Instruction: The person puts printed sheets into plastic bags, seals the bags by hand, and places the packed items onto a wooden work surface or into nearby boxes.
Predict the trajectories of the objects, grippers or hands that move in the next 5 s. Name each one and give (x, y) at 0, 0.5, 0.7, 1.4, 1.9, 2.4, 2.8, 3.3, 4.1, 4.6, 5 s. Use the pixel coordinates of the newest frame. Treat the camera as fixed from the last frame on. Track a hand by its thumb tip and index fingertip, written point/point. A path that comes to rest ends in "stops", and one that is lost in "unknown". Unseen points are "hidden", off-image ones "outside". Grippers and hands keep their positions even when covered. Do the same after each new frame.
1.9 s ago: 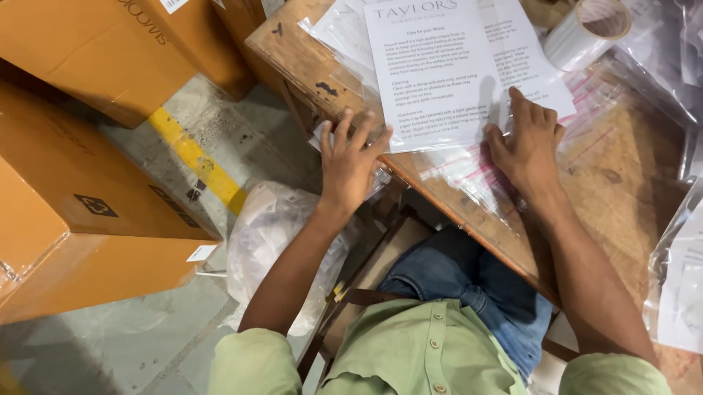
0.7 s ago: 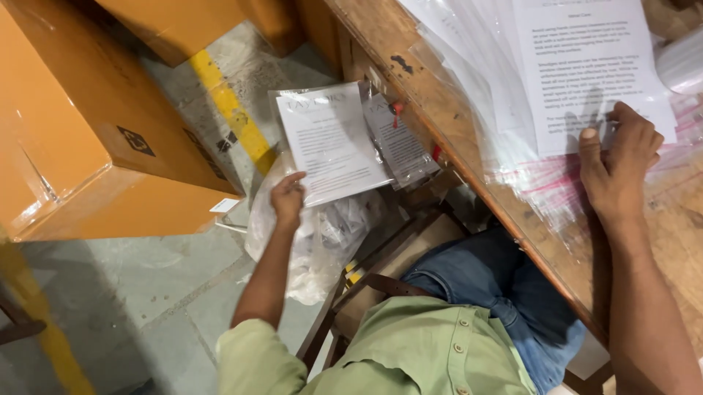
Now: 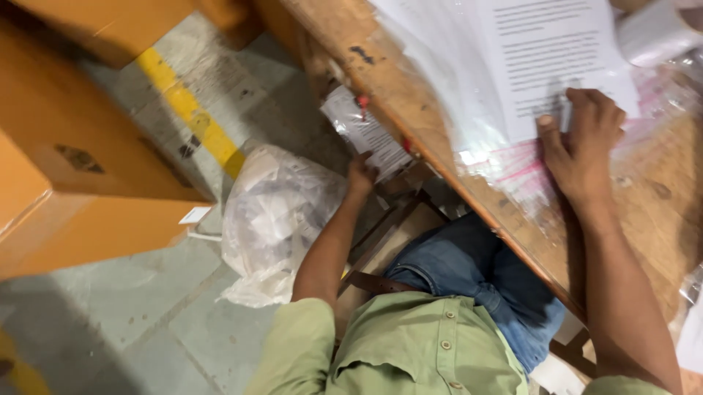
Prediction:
printed care sheet in clear plastic bag: (551, 49) (551, 49) (551, 49) (570, 35) (564, 44) (551, 44) (549, 35) (549, 39) (554, 42) (564, 31) (553, 27)
left hand: (372, 170)/(368, 153) (455, 148)/(464, 131) (512, 174)/(523, 135) (517, 127)/(519, 109) (528, 138)/(524, 109) (504, 124)/(503, 104) (501, 128)/(495, 72) (502, 135)/(507, 83) (484, 126)/(497, 126) (477, 134)/(500, 127) (554, 112)/(591, 74)
right hand: (545, 121)/(570, 98) (557, 119)/(567, 110) (548, 142)/(572, 108) (572, 138)/(576, 122) (569, 123)/(572, 119) (558, 122)/(560, 116) (591, 110)/(582, 105) (557, 137)/(555, 125) (519, 158)/(526, 126) (586, 114)/(612, 97) (588, 124)/(640, 107)

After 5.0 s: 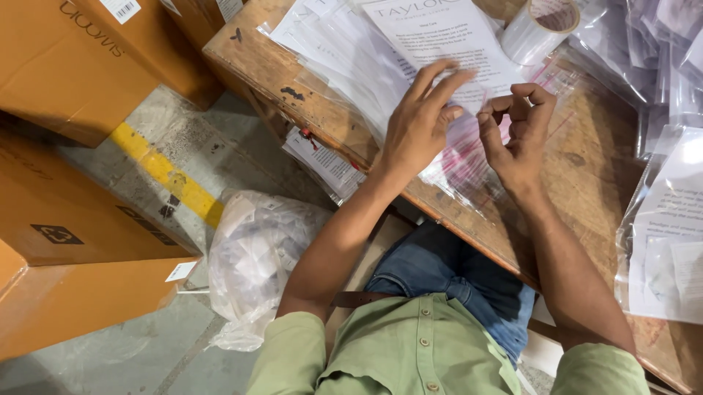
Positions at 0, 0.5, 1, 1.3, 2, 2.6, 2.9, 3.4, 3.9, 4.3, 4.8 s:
printed care sheet in clear plastic bag: (437, 46) (448, 39) (442, 74) (433, 75) (425, 76) (429, 71) (430, 60) (430, 55) (426, 50) (416, 58) (424, 50)
left hand: (455, 111)/(468, 76) (421, 116)/(403, 94) (467, 148)/(461, 128) (463, 153)/(456, 125) (456, 130)/(451, 131) (465, 127)/(460, 126) (462, 130)/(459, 125) (452, 130)/(449, 125) stops
right hand: (485, 115)/(516, 93) (519, 87)/(515, 74) (485, 131)/(489, 117) (478, 149)/(480, 128) (472, 165)/(463, 145) (461, 158)/(456, 144) (457, 142)/(448, 111) (455, 129)/(454, 101) (446, 128)/(449, 86) (455, 123)/(456, 112) (446, 127)/(452, 89)

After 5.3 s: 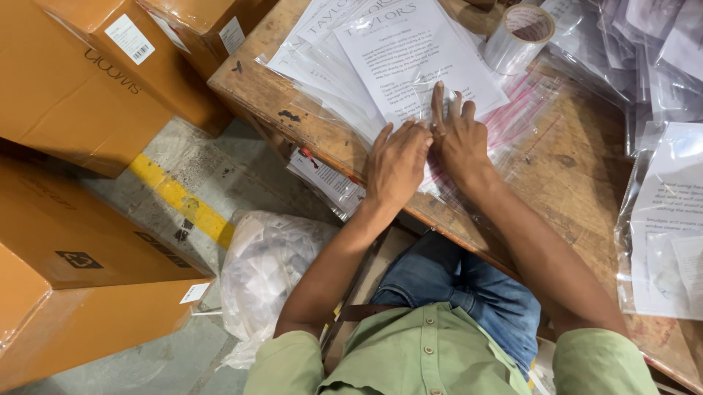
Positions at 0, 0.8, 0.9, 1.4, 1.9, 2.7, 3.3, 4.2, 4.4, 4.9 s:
printed care sheet in clear plastic bag: (409, 61) (411, 65) (410, 62) (409, 65) (405, 67) (416, 64) (427, 71) (427, 80) stops
left hand: (428, 139)/(428, 136) (386, 147)/(397, 119) (381, 145)/(391, 111) (378, 145)/(386, 104) (381, 145)/(383, 103) (381, 148)/(392, 113) (401, 175)/(401, 158) (386, 144)/(378, 135) (384, 143)/(377, 141) (372, 145)/(378, 109)
right hand: (444, 135)/(442, 83) (416, 193)/(403, 164) (409, 192)/(398, 162) (393, 179)/(381, 148) (400, 175)/(386, 158) (630, 169)/(611, 167) (489, 252)/(461, 234) (496, 126)/(500, 129) (492, 127)/(504, 128) (494, 132)/(527, 100)

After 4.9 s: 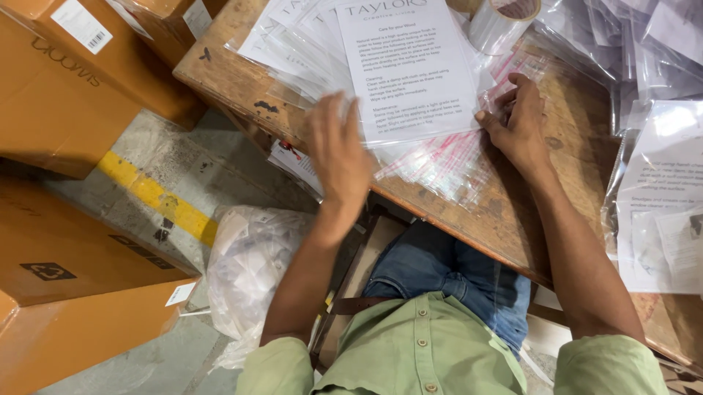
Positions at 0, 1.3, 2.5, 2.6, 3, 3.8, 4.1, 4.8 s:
printed care sheet in clear plastic bag: (406, 63) (242, 98) (308, 159) (308, 157) (295, 165) (306, 172) stops
printed care sheet in clear plastic bag: (481, 68) (481, 68) (481, 68) (481, 68) (481, 68) (414, 43) (419, 46) (409, 50)
left hand: (353, 134)/(357, 95) (219, 174)/(204, 146) (354, 185)/(345, 162) (357, 185)/(350, 164) (341, 191)/(318, 170) (401, 126)/(372, 89) (391, 124)/(379, 96) (395, 145)/(394, 121)
right hand: (477, 116)/(510, 81) (467, 116)/(491, 81) (441, 125)/(445, 112) (443, 126)/(444, 115) (441, 124)/(438, 108) (425, 101)/(424, 103) (410, 163)/(405, 140) (414, 164)/(416, 146)

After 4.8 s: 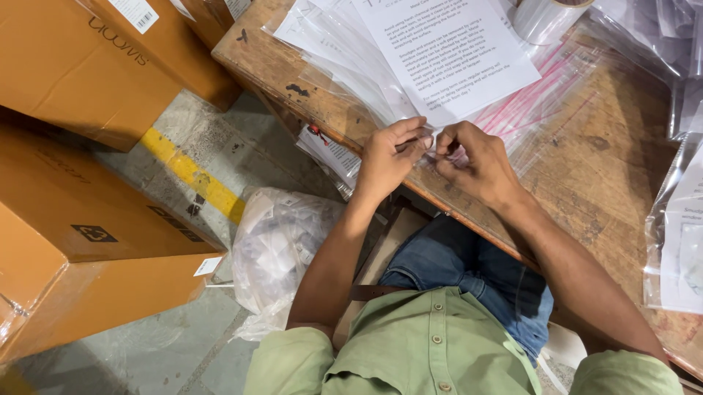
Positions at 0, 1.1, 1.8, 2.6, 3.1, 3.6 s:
printed care sheet in clear plastic bag: (445, 44) (431, 43) (404, 52) (404, 55) (400, 58) (394, 52)
left hand: (422, 141)/(424, 117) (421, 131)/(384, 101) (417, 130)/(394, 93) (417, 133)/(399, 105) (415, 134)/(393, 100) (418, 134)/(391, 99)
right hand: (440, 162)/(444, 144) (484, 83)/(480, 75) (517, 98)/(574, 58) (431, 171)/(444, 145) (450, 186)/(459, 161) (434, 169)/(423, 152)

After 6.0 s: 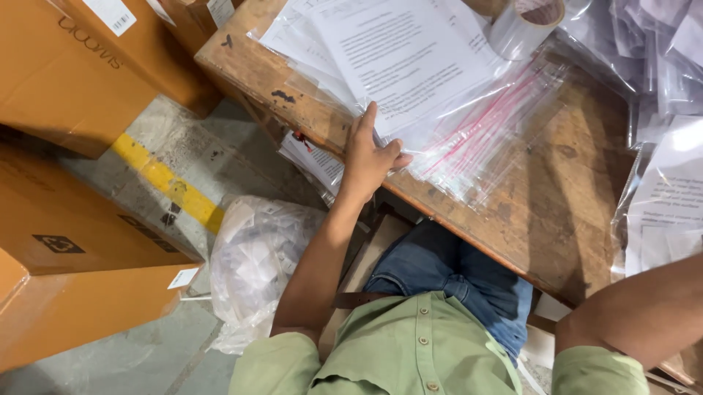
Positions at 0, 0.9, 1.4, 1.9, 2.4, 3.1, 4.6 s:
printed care sheet in clear plastic bag: (398, 55) (376, 46) (379, 48) (379, 45) (380, 53) (382, 51) (329, 161)
left hand: (398, 142)/(379, 103) (359, 138)/(355, 123) (346, 120)/(337, 119) (343, 115)/(334, 120) (377, 119)/(366, 93) (379, 140)/(350, 101) (363, 193)/(361, 168)
right hand: outside/(698, 152) (516, 121)/(500, 76) (464, 113)/(463, 108) (457, 105)/(472, 111) (461, 108)/(483, 78) (455, 86)/(481, 72) (453, 111)/(470, 81)

